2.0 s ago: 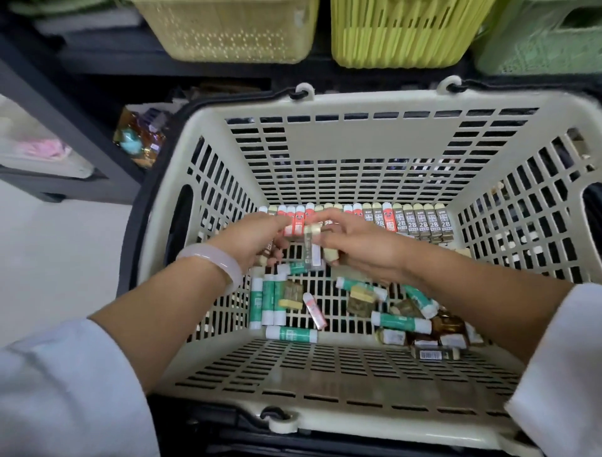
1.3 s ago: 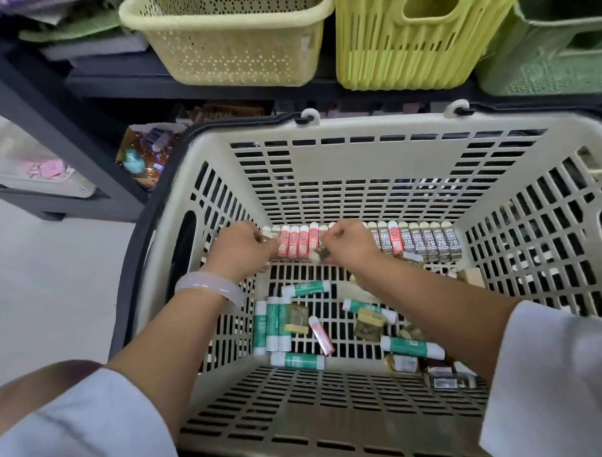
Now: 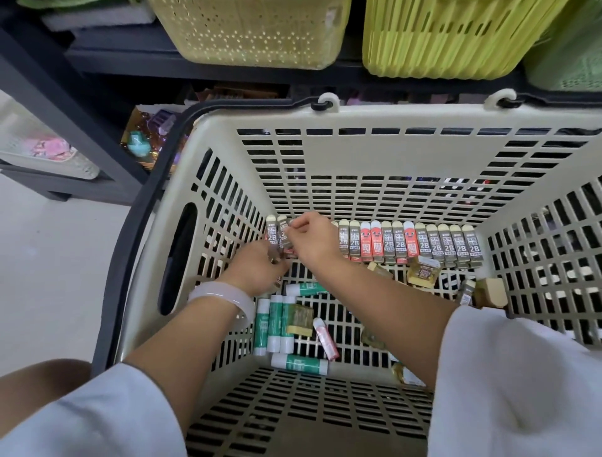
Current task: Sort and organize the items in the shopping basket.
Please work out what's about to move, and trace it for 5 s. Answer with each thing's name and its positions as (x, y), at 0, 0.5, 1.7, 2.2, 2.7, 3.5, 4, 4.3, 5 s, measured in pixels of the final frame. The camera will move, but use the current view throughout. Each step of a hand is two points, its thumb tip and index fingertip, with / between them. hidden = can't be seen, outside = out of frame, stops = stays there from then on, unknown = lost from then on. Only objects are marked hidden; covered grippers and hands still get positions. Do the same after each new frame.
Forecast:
gray 2B pencil lead case: (462, 403) (462, 403) (462, 403) (462, 403) (462, 403) (462, 403) (462, 403) (454, 400) (386, 261)
gray 2B pencil lead case: hidden hidden (284, 244) (315, 233) (301, 232) stops
green glue stick: (370, 316) (370, 316) (370, 316) (370, 316) (370, 316) (370, 316) (340, 340) (349, 365) (349, 365)
green glue stick: (420, 359) (420, 359) (420, 359) (420, 359) (420, 359) (434, 361) (384, 321) (382, 330) (372, 328)
left hand: (289, 261)/(291, 263) (280, 240)/(282, 242) (286, 232)/(288, 234) (282, 245)/(292, 255) (292, 244)/(302, 254) (425, 380)/(441, 374) (385, 324)/(358, 336) (385, 326)/(363, 341) (412, 270)/(415, 271)
right hand: (287, 225)/(288, 225) (286, 244)/(276, 240) (295, 240)/(291, 233) (318, 234)/(328, 235) (314, 231)/(309, 236) (472, 336)/(444, 309) (434, 364)/(424, 355) (455, 407)/(429, 395) (389, 245)/(383, 250)

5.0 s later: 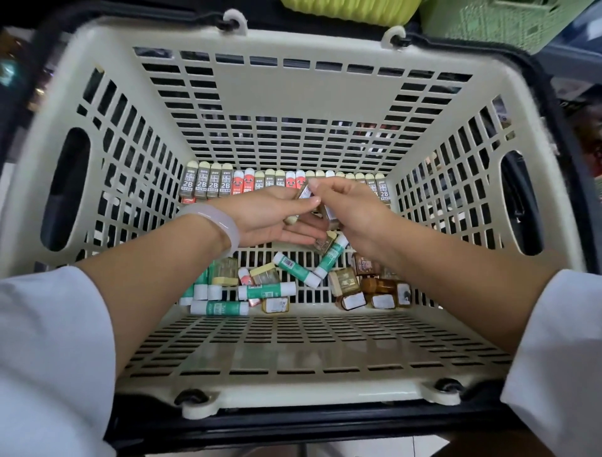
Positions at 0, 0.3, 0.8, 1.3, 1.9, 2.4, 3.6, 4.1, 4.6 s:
red pencil lead case: (247, 283) (247, 283) (245, 280) (250, 268) (248, 190) (242, 185) hidden hidden hidden
gray 2B pencil lead case: (303, 198) (289, 190) (218, 196) (231, 195) (212, 186) (226, 200) (226, 186) (273, 174) (278, 186)
green glue stick: (266, 291) (266, 291) (254, 294) (276, 297) stops
left hand: (324, 204)/(329, 208) (306, 204)/(312, 194) (220, 206)/(214, 204) (235, 206)/(224, 205) (217, 204)/(212, 208) (224, 208)/(226, 210) (236, 190)/(235, 193) (231, 198)/(236, 199) (256, 205)/(263, 210)
right hand: (306, 183)/(301, 189) (299, 162)/(284, 181) (240, 273)/(241, 260) (240, 259)/(239, 252) (249, 172)/(252, 169) (257, 177)/(242, 172) (256, 180)/(248, 172) (273, 180)/(283, 186) (307, 166)/(299, 170)

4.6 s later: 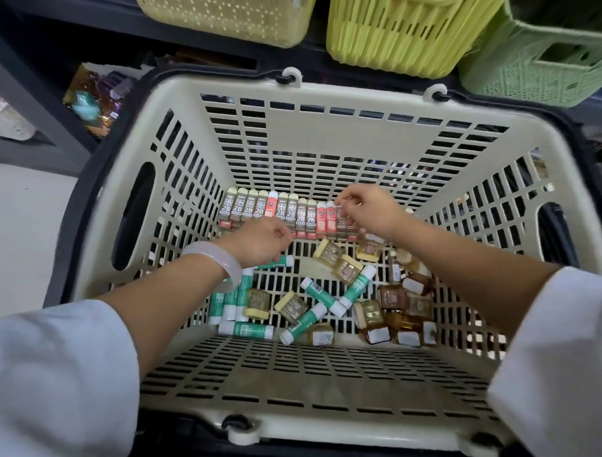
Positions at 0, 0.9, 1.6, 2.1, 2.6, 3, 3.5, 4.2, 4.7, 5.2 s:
gray 2B pencil lead case: (395, 269) (399, 269) (303, 215) (295, 206) (299, 211) (303, 214) stops
green glue stick: (303, 323) (303, 323) (303, 323) (303, 323) (303, 323) (303, 323) (249, 321) hidden hidden hidden
green glue stick: (357, 287) (357, 287) (357, 287) (357, 287) (357, 287) (365, 292) (317, 298) (285, 262) stops
beige bottle-shaped sharpener: hidden hidden hidden hidden hidden hidden (419, 348) (419, 348) (419, 348) (396, 331)
beige bottle-shaped sharpener: hidden hidden hidden hidden hidden hidden hidden hidden (381, 315) (360, 332)
dark brown bottle-shaped sharpener: (391, 297) (391, 297) (391, 297) (393, 301) (395, 306) (397, 311) (352, 342) stops
left hand: (290, 234)/(296, 239) (311, 253)/(314, 256) (293, 228)/(290, 241) (297, 240)/(305, 239) (294, 241)/(302, 235) (354, 300)/(364, 290) (283, 281)/(266, 290) (322, 300)/(306, 302) (374, 297)/(362, 295) (352, 335)/(360, 330)
right hand: (341, 200)/(333, 203) (392, 278)/(391, 267) (303, 209)/(306, 214) (287, 205)/(302, 203) (308, 211)/(308, 227) (391, 302)/(394, 300) (350, 311)/(331, 293) (401, 315)/(386, 286) (392, 279)/(381, 272) (395, 342)/(377, 330)

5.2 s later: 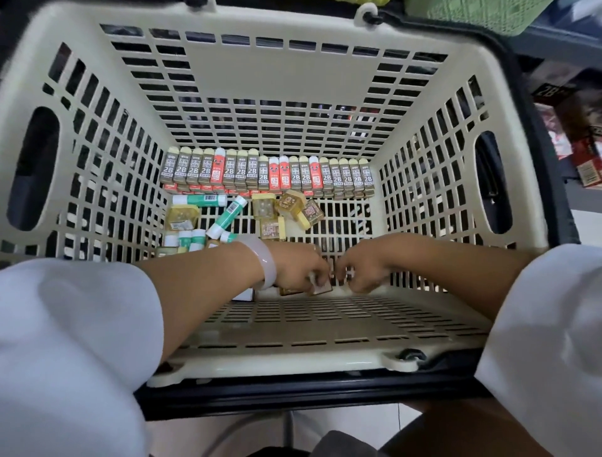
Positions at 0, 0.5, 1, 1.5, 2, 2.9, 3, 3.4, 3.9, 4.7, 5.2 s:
beige bottle-shaped sharpener: (350, 275) (374, 275) (378, 288) stops
beige bottle-shaped sharpener: (320, 282) (317, 281) (314, 240) (371, 264) (376, 273) stops
dark brown bottle-shaped sharpener: (292, 280) (292, 280) (292, 280) (291, 283) (312, 240) (374, 259) stops
amber bottle-shaped sharpener: (259, 278) (259, 278) (259, 278) (259, 278) (259, 278) (265, 279) (266, 280) (302, 232) (368, 245) (373, 245) (373, 245)
beige bottle-shaped sharpener: (272, 229) (272, 229) (272, 229) (272, 229) (272, 229) (272, 229) (272, 229) (282, 223) (290, 222) (368, 231) (370, 230)
beige bottle-shaped sharpener: (290, 204) (290, 204) (290, 204) (290, 204) (290, 204) (290, 204) (290, 204) (290, 204) (291, 205) (292, 208) (313, 198)
left hand: (312, 286)/(321, 281) (314, 291)/(329, 263) (316, 256)/(315, 235) (291, 282)/(293, 271) (319, 260)/(316, 240) (267, 278)/(272, 268) (267, 286)/(272, 270) (302, 235)/(298, 217) (293, 215)/(295, 207) (291, 234)/(306, 215) (301, 209)/(306, 208)
right hand: (353, 288)/(339, 280) (373, 271)/(357, 258) (330, 251)/(326, 238) (364, 264)/(361, 260) (311, 251)/(298, 220) (335, 236)/(332, 236) (331, 230)/(327, 230) (302, 236)/(295, 223) (363, 246)/(363, 244) (356, 226)/(357, 224) (313, 196)/(308, 180)

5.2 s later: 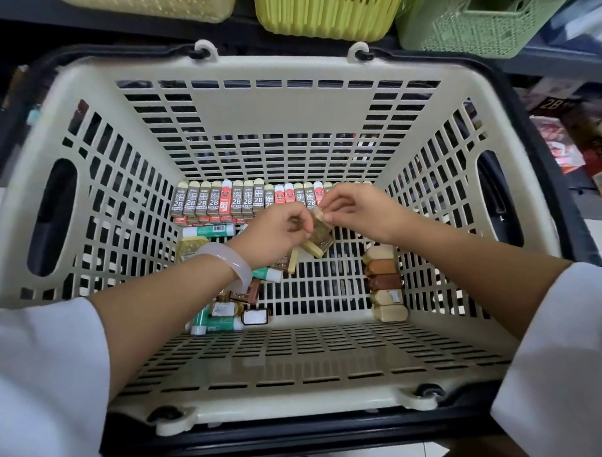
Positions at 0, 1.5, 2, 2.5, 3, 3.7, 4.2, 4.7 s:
green glue stick: (266, 274) (266, 274) (266, 274) (266, 274) (266, 274) (274, 284) (245, 300) (245, 300)
beige bottle-shaped sharpener: (320, 222) (382, 238) stops
yellow bottle-shaped sharpener: (290, 259) (350, 294) (364, 314) stops
yellow bottle-shaped sharpener: (318, 244) (318, 244) (311, 246) (346, 294) (365, 302) stops
yellow bottle-shaped sharpener: hidden (268, 239) (269, 250) (286, 258) (309, 251) (362, 285) stops
dark brown bottle-shaped sharpener: (246, 292) (246, 292) (246, 292) (246, 292) (246, 292) (254, 299) (305, 250) (361, 271)
left hand: (309, 234)/(313, 233) (269, 231)/(274, 222) (274, 249)/(276, 236) (287, 265)/(288, 250) (316, 267)/(308, 236) (248, 290)/(258, 282) (286, 268)/(286, 250) (258, 334)/(254, 314)
right hand: (320, 221)/(314, 205) (345, 302)/(336, 291) (313, 248)/(301, 227) (342, 298)/(330, 285) (306, 256)/(300, 232) (326, 259)/(323, 261) (302, 247)/(301, 237) (334, 235)/(327, 237)

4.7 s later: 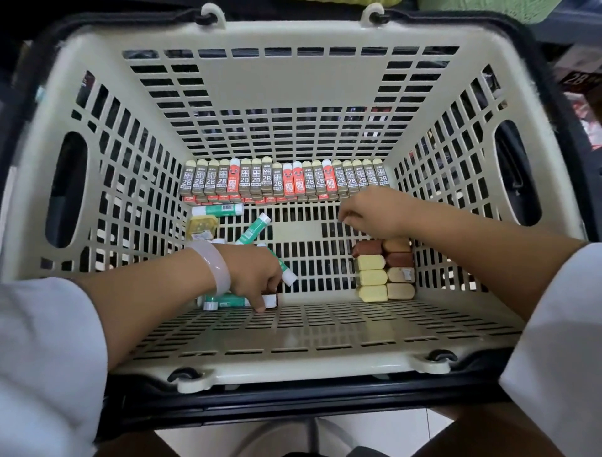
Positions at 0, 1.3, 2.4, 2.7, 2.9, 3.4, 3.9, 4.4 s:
dark brown bottle-shaped sharpener: (268, 301) (365, 234) hidden hidden hidden hidden hidden hidden
amber bottle-shaped sharpener: hidden (241, 287) hidden hidden (370, 228) hidden hidden hidden
yellow bottle-shaped sharpener: hidden hidden (301, 228) (332, 275) (349, 287) (347, 292) stops
yellow bottle-shaped sharpener: hidden hidden (277, 220) (272, 220) (278, 226) (298, 237) (347, 278) (345, 278)
left hand: (267, 308)/(263, 290) (241, 293)/(256, 282) (302, 225)/(305, 216) (275, 220)/(289, 212) (280, 228)/(298, 211) (299, 245)/(301, 212) (208, 249)/(217, 249) (192, 272)/(213, 249)
right hand: (343, 213)/(336, 216) (348, 221)/(354, 225) (304, 223)/(299, 212) (329, 282)/(320, 270) (338, 294)/(331, 282) (295, 230)/(289, 209) (334, 270)/(328, 267) (314, 248)/(309, 248)

